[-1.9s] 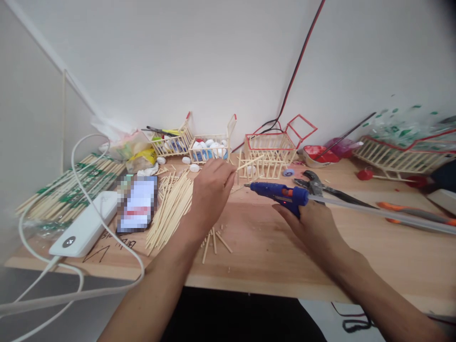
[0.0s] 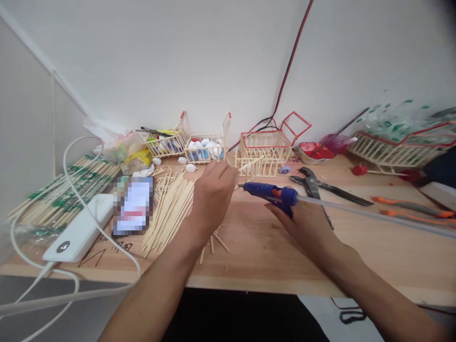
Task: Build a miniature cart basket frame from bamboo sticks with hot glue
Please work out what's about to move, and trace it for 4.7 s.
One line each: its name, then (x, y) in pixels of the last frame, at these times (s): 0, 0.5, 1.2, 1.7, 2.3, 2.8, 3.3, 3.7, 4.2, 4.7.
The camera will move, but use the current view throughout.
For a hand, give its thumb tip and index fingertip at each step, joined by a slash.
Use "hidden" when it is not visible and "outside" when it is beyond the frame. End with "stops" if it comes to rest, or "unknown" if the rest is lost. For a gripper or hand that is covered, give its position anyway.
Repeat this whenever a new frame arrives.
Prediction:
blue hot glue gun: (278, 195) (285, 190) (284, 193) (303, 174) (387, 198) (408, 207) (414, 210) (439, 211) stops
ladder-shaped bamboo stick frame: (248, 173) (242, 170) (241, 171) (240, 170) (239, 168) (241, 165) (245, 168) (242, 166) (246, 168) (242, 171)
left hand: (235, 174)/(238, 179) (228, 171)/(233, 172) (225, 171)/(230, 171) (226, 171)/(230, 171) (225, 167)/(228, 166) (225, 167)/(228, 166) (227, 168)/(233, 165) (226, 166)/(229, 164) (230, 169)/(235, 168) (210, 154)/(210, 154)
right hand: (269, 201)/(272, 197) (274, 198)/(275, 192) (271, 200)/(275, 195) (301, 182)/(290, 193) (386, 205)/(385, 197) (405, 216)/(406, 201) (426, 218)/(428, 197) (268, 200)/(257, 199) (229, 193)/(222, 201) (236, 192)/(229, 202)

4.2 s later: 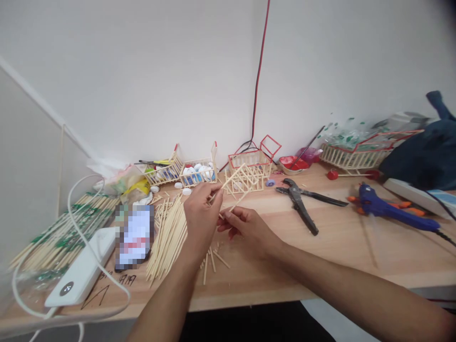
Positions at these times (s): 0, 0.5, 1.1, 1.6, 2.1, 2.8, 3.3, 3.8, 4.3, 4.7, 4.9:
left hand: (220, 191)/(225, 189) (203, 180)/(203, 179) (236, 200)/(232, 199) (237, 200)/(231, 202) (238, 200)/(230, 201) (239, 199)/(230, 201) (240, 200)/(231, 202) (237, 198)/(232, 202) (230, 193)/(229, 201) (228, 195)/(220, 203) (228, 193)/(220, 203)
right hand: (223, 212)/(218, 220) (228, 210)/(224, 220) (228, 215)/(226, 228) (225, 218)/(224, 231) (224, 219)/(224, 233) (224, 219)/(224, 233) (225, 219)/(223, 233) (227, 216)/(224, 229) (230, 214)/(226, 227) (231, 213)/(227, 225) (232, 212)/(227, 223)

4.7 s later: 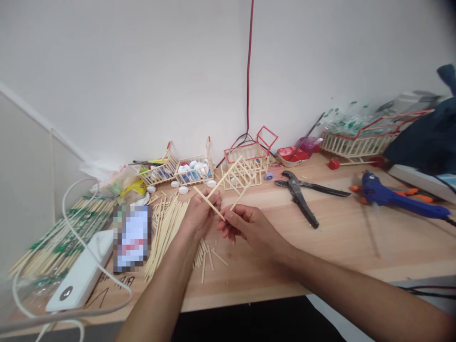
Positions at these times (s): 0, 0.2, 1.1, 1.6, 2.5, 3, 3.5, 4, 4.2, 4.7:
ladder-shaped bamboo stick frame: (231, 184) (232, 183) (242, 179) (242, 178) (244, 176) (239, 179) (225, 178) (231, 185) (234, 187) (237, 185)
left hand: (222, 192)/(215, 201) (222, 191)/(215, 201) (207, 186)/(203, 190) (208, 184)/(206, 188) (228, 194)/(225, 198) (216, 186)/(217, 193) (201, 183)/(201, 189) (206, 187)/(207, 191) (210, 188)/(211, 192) (198, 181)/(197, 180)
right hand: (224, 211)/(221, 223) (225, 210)/(221, 222) (232, 200)/(228, 210) (233, 199)/(228, 209) (231, 197)/(228, 207) (226, 205)/(218, 205) (258, 179)/(254, 193) (257, 178)/(253, 178) (255, 181)/(255, 188) (257, 179)/(261, 188)

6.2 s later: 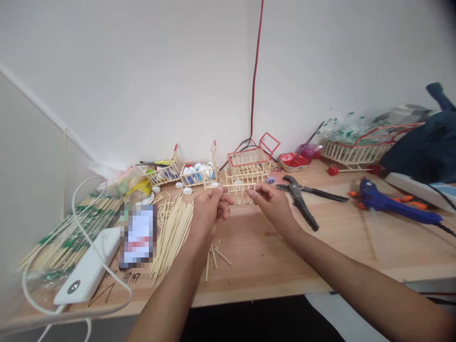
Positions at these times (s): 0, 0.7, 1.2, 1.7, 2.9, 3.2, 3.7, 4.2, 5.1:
ladder-shaped bamboo stick frame: (237, 194) (238, 194) (238, 194) (239, 185) (243, 187) (243, 187) (244, 185) (254, 174) (254, 174)
left hand: (228, 184)/(228, 192) (229, 183)/(228, 193) (227, 184)/(228, 193) (207, 182)/(204, 179) (219, 190)/(224, 188) (221, 193)/(221, 192) (204, 184)/(201, 188) (146, 176)/(154, 195) (172, 187)/(165, 193)
right hand: (249, 190)/(252, 197) (248, 190)/(254, 198) (249, 190)/(253, 198) (257, 184)/(263, 193) (261, 185)/(266, 195) (261, 186)/(265, 195) (262, 185)/(268, 194) (273, 177)/(279, 185) (272, 176)/(277, 186)

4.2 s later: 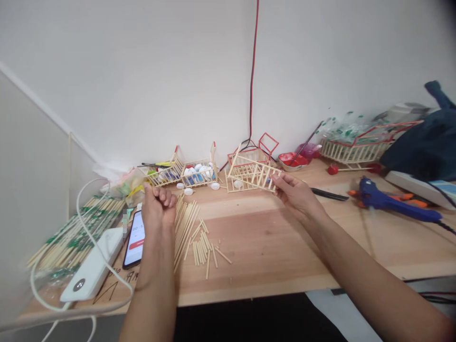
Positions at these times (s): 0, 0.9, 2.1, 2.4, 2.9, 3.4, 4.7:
ladder-shaped bamboo stick frame: (253, 174) (253, 174) (239, 184) (239, 183) (239, 184) (242, 182) (251, 171)
left hand: (147, 177)/(156, 195) (173, 188)/(166, 194) (240, 199)/(237, 200) (244, 206)/(240, 208) (249, 212)/(245, 204) (226, 191)/(212, 179) (226, 197)/(226, 197)
right hand: (272, 176)/(278, 185) (271, 176)/(276, 185) (259, 185)/(263, 194) (260, 184)/(263, 193) (260, 185)/(262, 192) (262, 182)/(266, 191) (267, 179)/(269, 183)

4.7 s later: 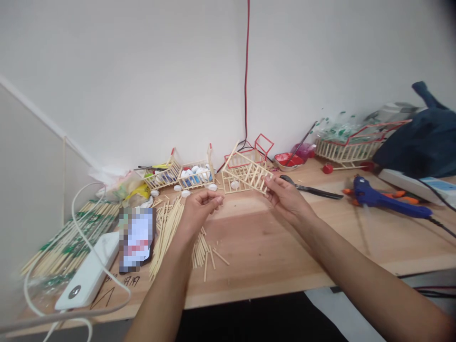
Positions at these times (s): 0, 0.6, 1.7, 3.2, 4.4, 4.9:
left hand: (224, 198)/(223, 198) (218, 196)/(217, 189) (211, 192)/(209, 192) (207, 188)/(206, 186) (207, 186)/(202, 194) (206, 187)/(203, 191)

